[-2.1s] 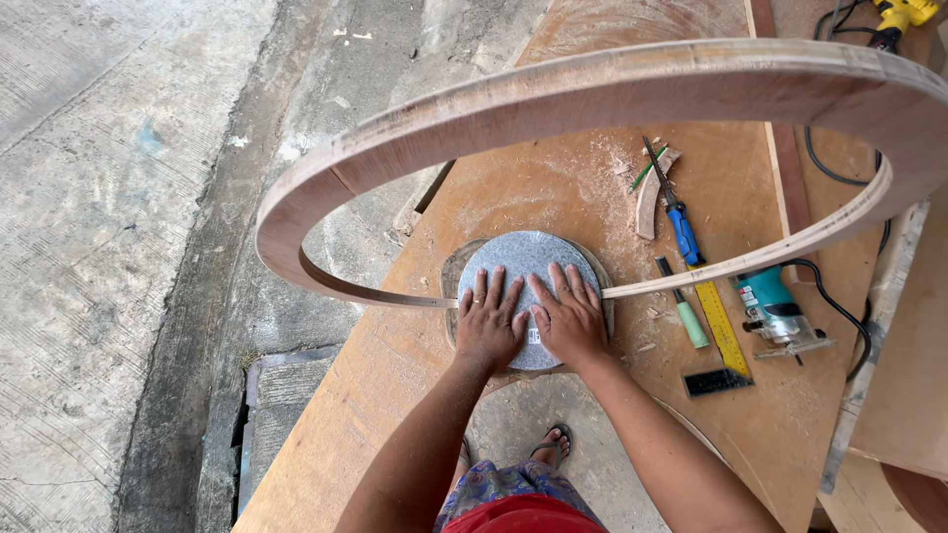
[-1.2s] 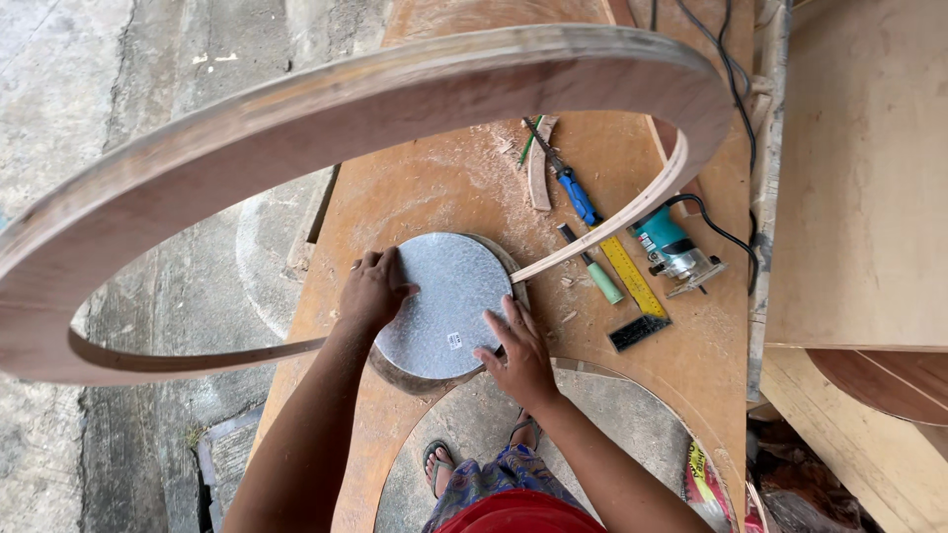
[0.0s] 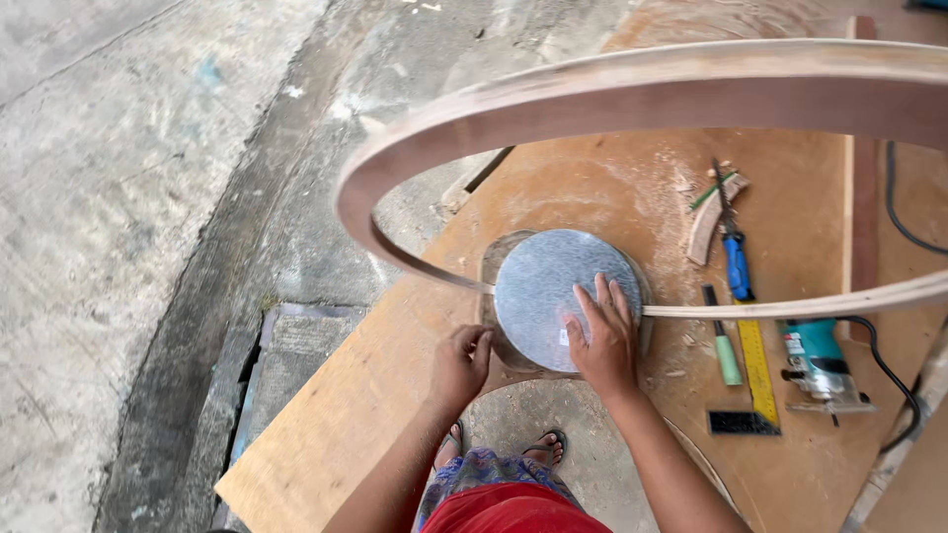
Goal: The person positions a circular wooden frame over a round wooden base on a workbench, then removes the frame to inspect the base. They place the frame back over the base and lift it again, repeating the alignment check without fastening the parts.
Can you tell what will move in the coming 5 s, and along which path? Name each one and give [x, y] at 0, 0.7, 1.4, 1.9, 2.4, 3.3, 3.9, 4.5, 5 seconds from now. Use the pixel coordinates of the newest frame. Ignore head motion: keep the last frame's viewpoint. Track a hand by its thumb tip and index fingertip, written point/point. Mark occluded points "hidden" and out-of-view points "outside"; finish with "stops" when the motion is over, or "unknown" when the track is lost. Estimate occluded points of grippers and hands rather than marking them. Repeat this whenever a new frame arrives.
left hand: [489, 333]/[494, 330] [447, 354]/[450, 347] [496, 353]/[481, 303] [500, 352]/[483, 304] [510, 327]/[492, 295] [659, 476]/[642, 453] [662, 501]/[649, 474] [593, 470]/[587, 443] [568, 357]/[566, 332]
right hand: [568, 314]/[574, 285] [536, 289]/[538, 256] [532, 310]/[538, 276] [543, 314]/[550, 283] [609, 484]/[613, 452] [746, 491]/[726, 475] [745, 502]/[739, 483] [673, 490]/[665, 469] [619, 344]/[624, 317]

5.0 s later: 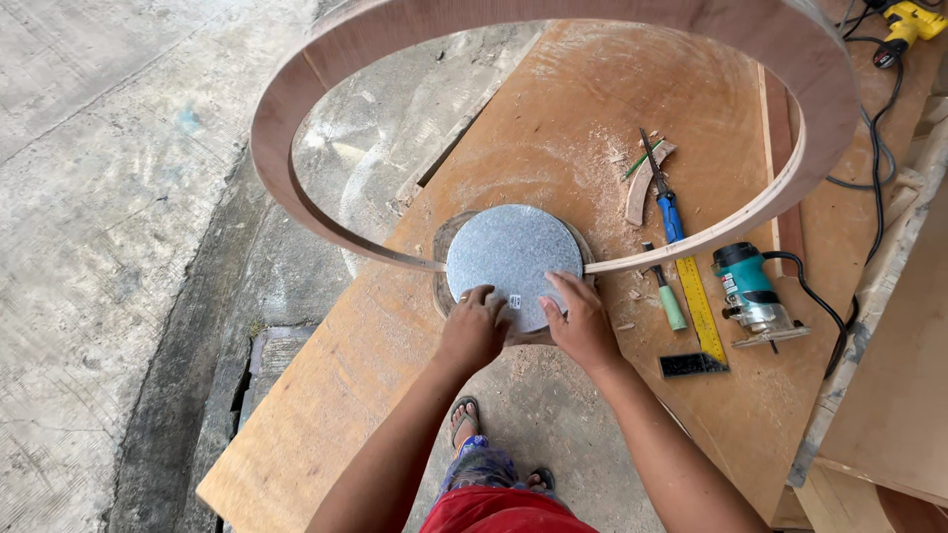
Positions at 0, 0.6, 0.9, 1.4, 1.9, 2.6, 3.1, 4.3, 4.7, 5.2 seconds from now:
gray speckled disc: [514, 268] [514, 266] [512, 266] [514, 270] [527, 264] [548, 235] [556, 243] [585, 236] [569, 220] [542, 210]
left hand: [508, 323]/[504, 301] [501, 295]/[482, 256] [479, 322]/[464, 280] [461, 308]/[445, 285] [482, 291]/[457, 268] [476, 299]/[458, 265] [508, 310]/[512, 283] [573, 376]/[579, 367] [483, 298]/[477, 267] [505, 323]/[473, 270]
right hand: [543, 297]/[545, 272] [526, 280]/[539, 246] [536, 279]/[543, 254] [563, 290]/[569, 273] [564, 288]/[583, 265] [582, 260]/[599, 247] [595, 265]/[612, 255] [636, 271]/[645, 259] [617, 249]/[658, 234] [585, 237]/[589, 228]

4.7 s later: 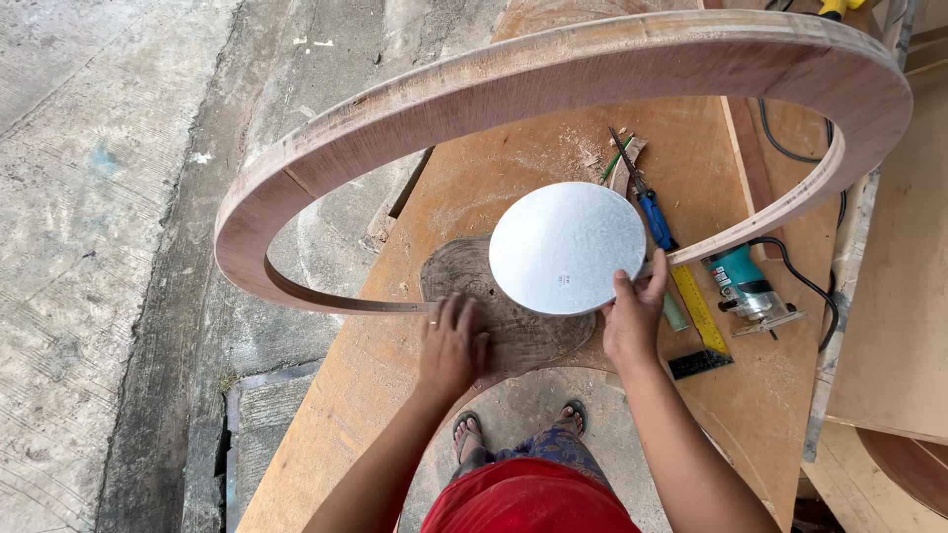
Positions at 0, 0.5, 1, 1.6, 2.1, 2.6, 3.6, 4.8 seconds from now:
open circular wooden frame: [563, 71] [563, 71] [563, 71] [563, 71] [563, 71] [507, 10] outside outside
gray speckled disc: [567, 247] [531, 239] [550, 153] [549, 147] [550, 166] stops
round wood slab base: [501, 311] [501, 311] [501, 311] [501, 311] [501, 311] [500, 317] [482, 282] [506, 240]
left hand: [485, 336]/[472, 303] [510, 355]/[467, 304] [519, 376]/[480, 298] [521, 371]/[480, 297] [417, 326]/[393, 319] [433, 322]/[426, 321] [411, 251]/[394, 262] [409, 226]/[415, 235]
right hand: [620, 270]/[658, 248] [580, 257]/[581, 245] [565, 204]/[571, 202] [572, 197]/[581, 192] [609, 313]/[614, 309] [575, 310]/[588, 306] [604, 244]/[604, 238] [595, 210]/[596, 212]

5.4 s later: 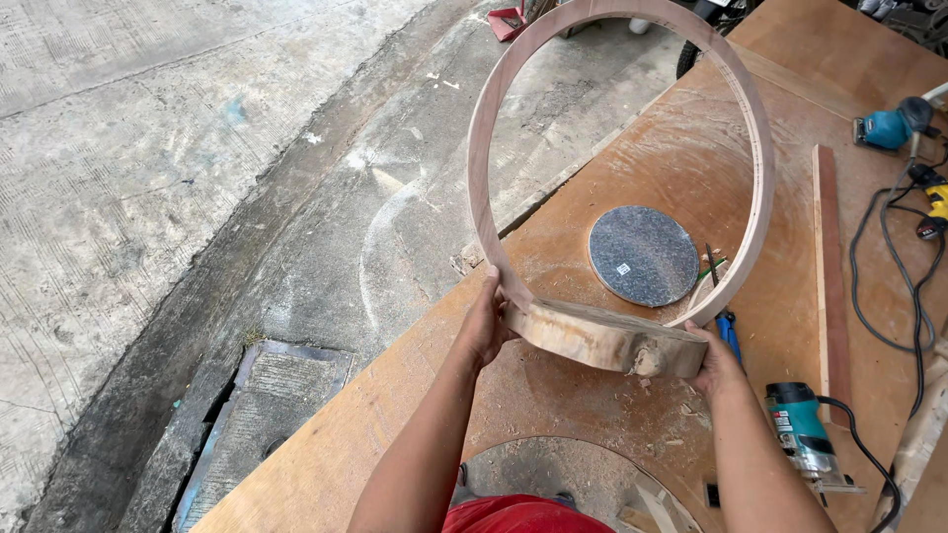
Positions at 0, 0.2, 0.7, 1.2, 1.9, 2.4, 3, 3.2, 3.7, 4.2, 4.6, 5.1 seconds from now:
open circular wooden frame: [622, 7] [621, 3] [547, 25] [553, 57] [617, 46] [623, 64] [667, 65] [677, 65] [807, 118] [666, 85] [799, 173] [799, 173]
round wood slab base: [604, 338] [604, 341] [597, 360] [587, 372] [584, 375] [587, 378] [582, 377] [581, 373] [572, 372] [582, 356] stops
left hand: [494, 266]/[526, 289] [521, 280]/[518, 297] [518, 296]/[505, 313] [536, 335]/[521, 343] [538, 343]/[518, 352] [540, 344]/[519, 354] [533, 348]/[513, 357] [532, 342]/[512, 352] [529, 344]/[507, 353] [536, 332]/[510, 337] [525, 356]/[497, 346] [518, 402]/[501, 387]
right hand: [685, 316]/[684, 320] [691, 313]/[683, 319] [674, 339]/[669, 345] [676, 367]/[667, 369] [675, 362]/[669, 377] [662, 362]/[667, 382] [656, 366]/[660, 379] [658, 363]/[658, 378] [648, 373]/[644, 384] [653, 364]/[656, 369] [644, 422]/[640, 421] [623, 398]/[619, 387]

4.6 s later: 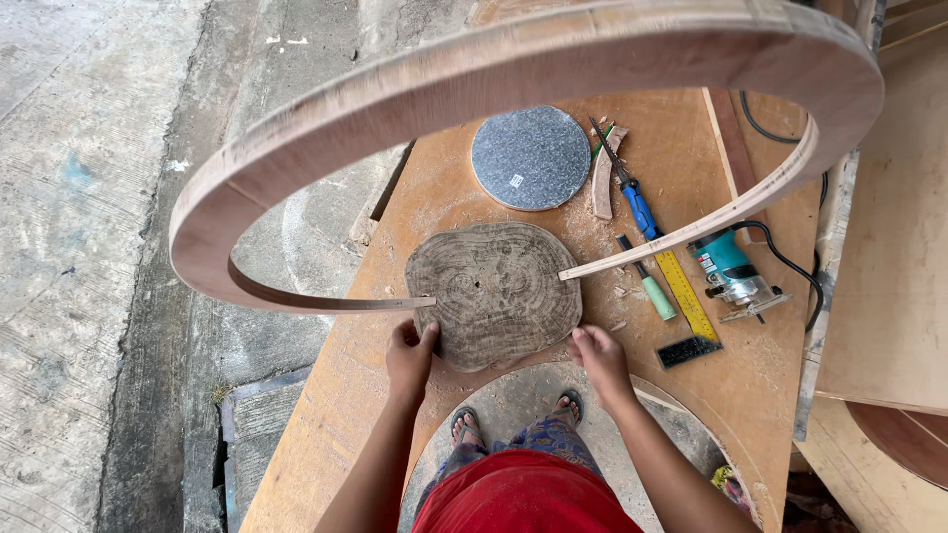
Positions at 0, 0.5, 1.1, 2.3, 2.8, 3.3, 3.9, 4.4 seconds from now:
open circular wooden frame: [518, 71] [518, 71] [518, 71] [518, 71] [544, 45] [549, 41] [543, 53] [527, 57]
left hand: [439, 322]/[414, 322] [450, 369]/[434, 358] [424, 354]/[419, 350] [405, 369]/[406, 367] [420, 295]/[400, 305] stops
right hand: [574, 333]/[573, 331] [539, 325]/[533, 315] [821, 136]/[766, 67] [751, 155]/[670, 82] [578, 264]/[595, 262] [583, 257]/[589, 272] [578, 259]/[586, 270] [584, 258]/[594, 273]

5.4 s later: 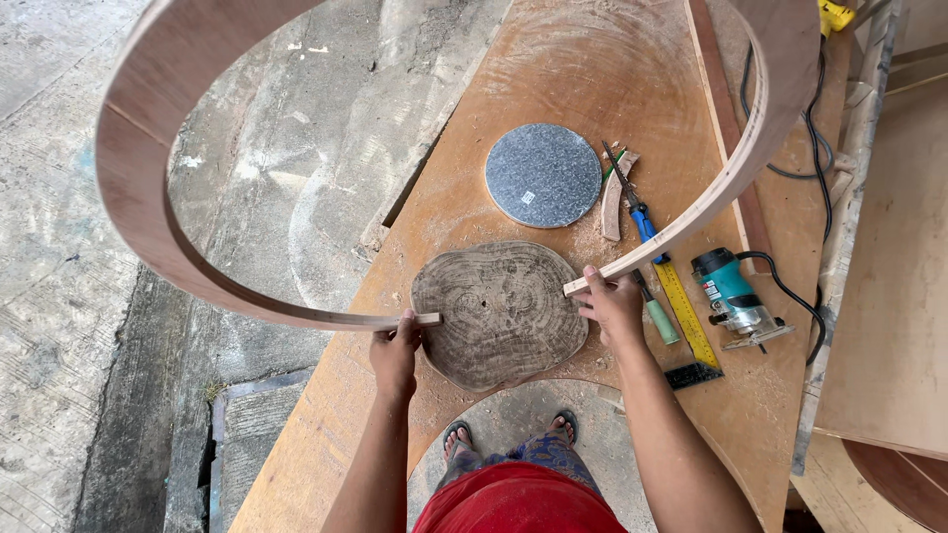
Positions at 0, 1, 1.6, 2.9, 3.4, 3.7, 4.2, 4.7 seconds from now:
open circular wooden frame: [222, 22] [190, 2] outside [631, 40] stops
round wood slab base: [499, 315] [499, 315] [499, 315] [504, 306] [423, 201] [419, 280] [407, 287] [453, 220]
left hand: [410, 309]/[403, 320] [416, 294]/[408, 307] [519, 230]/[505, 232] [456, 323]/[436, 335] [331, 238]/[391, 209] [327, 228]/[379, 202] [319, 223]/[346, 191] [420, 206]/[412, 156]
right hand: [588, 266]/[597, 276] [673, 259]/[687, 264] [733, 259]/[739, 267] [565, 264]/[574, 276] [457, 316]/[485, 252] [450, 346]/[416, 268] [440, 147]/[419, 117] [402, 239]/[479, 170]

